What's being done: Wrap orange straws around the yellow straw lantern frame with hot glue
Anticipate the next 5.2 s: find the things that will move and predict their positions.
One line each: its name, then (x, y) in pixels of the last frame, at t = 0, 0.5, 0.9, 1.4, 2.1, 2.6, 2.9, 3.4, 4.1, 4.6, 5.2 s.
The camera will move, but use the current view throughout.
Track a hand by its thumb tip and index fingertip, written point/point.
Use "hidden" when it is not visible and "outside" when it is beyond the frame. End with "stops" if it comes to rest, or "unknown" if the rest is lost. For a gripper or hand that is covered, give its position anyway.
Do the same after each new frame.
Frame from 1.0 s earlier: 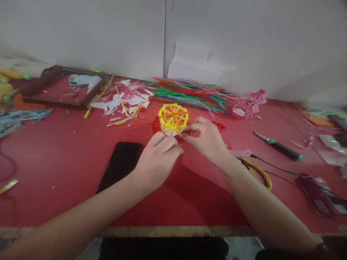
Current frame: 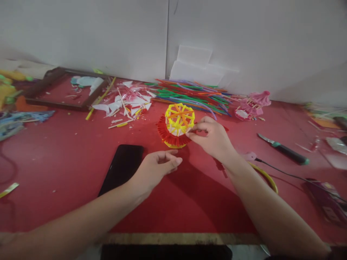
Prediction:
left hand: (186, 160)/(177, 167) (195, 152)/(189, 157) (180, 154)/(175, 151) (119, 93)/(122, 89) (174, 143)/(175, 140) (178, 139)/(175, 142) (178, 139)/(177, 143) (179, 137)/(176, 142) stops
right hand: (188, 133)/(187, 133) (189, 132)/(188, 131) (190, 132)/(190, 132) (189, 133)/(189, 132) (185, 139)/(182, 140) (188, 140)/(185, 144) (186, 139)/(185, 143) (189, 139)/(186, 141) stops

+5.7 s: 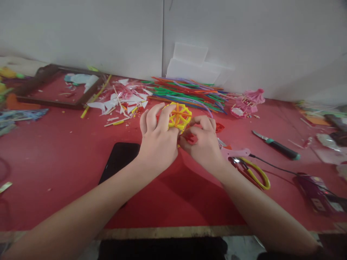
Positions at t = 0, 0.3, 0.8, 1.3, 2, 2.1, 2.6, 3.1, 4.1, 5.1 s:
pink hot glue gun: (228, 152) (228, 152) (228, 152) (221, 150) (249, 145) stops
left hand: (173, 136)/(174, 141) (173, 135)/(174, 141) (176, 132)/(172, 140) (170, 134)/(168, 140) (187, 149)/(169, 137) (184, 148)/(167, 139) (166, 137)/(167, 137) (167, 134)/(166, 136) (166, 134)/(166, 137) (164, 134)/(166, 137)
right hand: (182, 136)/(184, 140) (182, 138)/(182, 141) (197, 139)/(191, 136) (237, 155)/(228, 147) (265, 155)/(257, 148) (260, 166)/(255, 162) (248, 180)/(242, 176) (180, 135)/(176, 134) (177, 138)/(172, 137) (177, 137)/(177, 139)

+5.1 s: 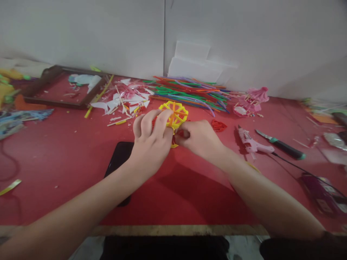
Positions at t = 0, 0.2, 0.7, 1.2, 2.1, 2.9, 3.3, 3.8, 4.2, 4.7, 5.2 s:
yellow lantern frame with red fringe: (174, 121) (174, 121) (174, 124) (173, 123) (179, 126) stops
scissors with red and yellow handles: (252, 166) (252, 166) (252, 166) (237, 164) (214, 185) (204, 169) (203, 167) (205, 168) (202, 169) (201, 172) (221, 179)
small red fringe piece: hidden hidden hidden hidden hidden hidden hidden hidden hidden (164, 134) (152, 126)
left hand: (166, 133)/(167, 136) (164, 133)/(167, 137) (164, 133)/(168, 133) (184, 149)/(167, 129) (169, 145)/(165, 128) (170, 144)/(165, 135) (171, 141)/(166, 134) (165, 136)/(166, 136) (165, 136)/(166, 134) (165, 137)/(166, 135) (149, 127)/(152, 129)
right hand: (179, 137)/(178, 138) (179, 137)/(180, 139) (202, 133)/(199, 130) (252, 184)/(245, 177) (215, 196)/(224, 207) (202, 166)/(209, 189) (203, 164)/(208, 187) (205, 166)/(209, 189) (205, 160)/(204, 192) (201, 168)/(204, 196) (213, 192)/(229, 192)

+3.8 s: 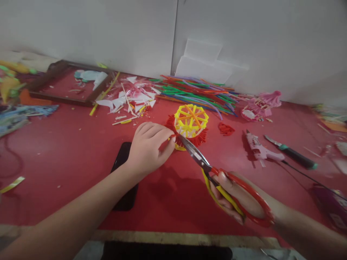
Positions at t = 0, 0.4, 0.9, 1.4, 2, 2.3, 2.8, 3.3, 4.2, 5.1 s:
scissors with red and yellow handles: (215, 175) (212, 177) (210, 178) (229, 186) (246, 171) (251, 169) stops
small red fringe piece: hidden hidden (171, 136) (160, 127) (116, 86) (156, 108) (230, 108) (209, 125) hidden hidden
left hand: (172, 139)/(173, 138) (173, 139)/(174, 137) (172, 139)/(173, 138) (157, 128)/(160, 130) (126, 89)/(110, 100) (160, 112)/(154, 117) (170, 123)/(161, 135) (160, 113)/(158, 115) (170, 141)/(175, 137) (178, 146)/(182, 142)
right hand: (215, 173)/(216, 196) (216, 166)/(213, 200) (210, 175)/(212, 204) (220, 200)/(236, 200) (246, 181)/(251, 175) (244, 161)/(239, 154) (228, 122)/(223, 117) (212, 126)/(206, 126) (205, 139)/(199, 138) (191, 144)/(186, 142)

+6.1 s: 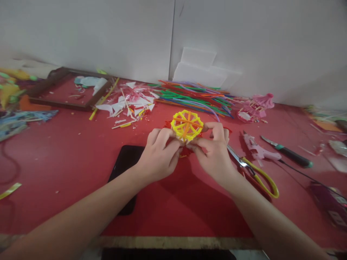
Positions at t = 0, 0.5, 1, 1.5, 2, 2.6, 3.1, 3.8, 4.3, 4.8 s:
yellow lantern frame with red fringe: (186, 132) (185, 132) (182, 132) (184, 131) (184, 128) (192, 129) (182, 124) (180, 125) (177, 129) (179, 126)
left hand: (178, 149)/(180, 146) (171, 143)/(176, 137) (179, 152)/(159, 120) (173, 139)/(162, 123) (170, 131)/(171, 136) (179, 149)/(174, 129) (174, 140)/(168, 137) (170, 134)/(170, 135) (168, 137)/(171, 135) (165, 140)/(168, 133)
right hand: (191, 143)/(186, 144) (191, 142)/(186, 143) (209, 143)/(209, 137) (197, 143)/(197, 144) (196, 144)/(196, 148) (196, 148)/(197, 150) (202, 144)/(200, 136) (199, 146)/(195, 140) (194, 149)/(189, 146) (193, 150)/(191, 144)

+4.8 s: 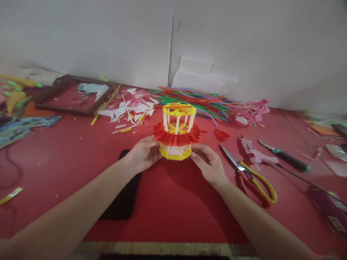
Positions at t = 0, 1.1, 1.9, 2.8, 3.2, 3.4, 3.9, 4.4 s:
yellow lantern frame with red fringe: (177, 131) (192, 131) (181, 127) (178, 125) (175, 125) (179, 132) (183, 133) (185, 133)
left hand: (164, 144)/(167, 138) (175, 153)/(175, 137) (165, 144)/(164, 139) (173, 149)/(174, 137) (172, 150)/(173, 141) (172, 151)/(175, 144) (178, 156)/(172, 136) (182, 152)/(176, 139)
right hand: (191, 154)/(189, 148) (203, 147)/(194, 142) (204, 147)/(195, 137) (191, 167)/(186, 146) (196, 153)/(194, 146) (195, 150)/(189, 148) (186, 150)/(185, 152) (194, 141)/(192, 141)

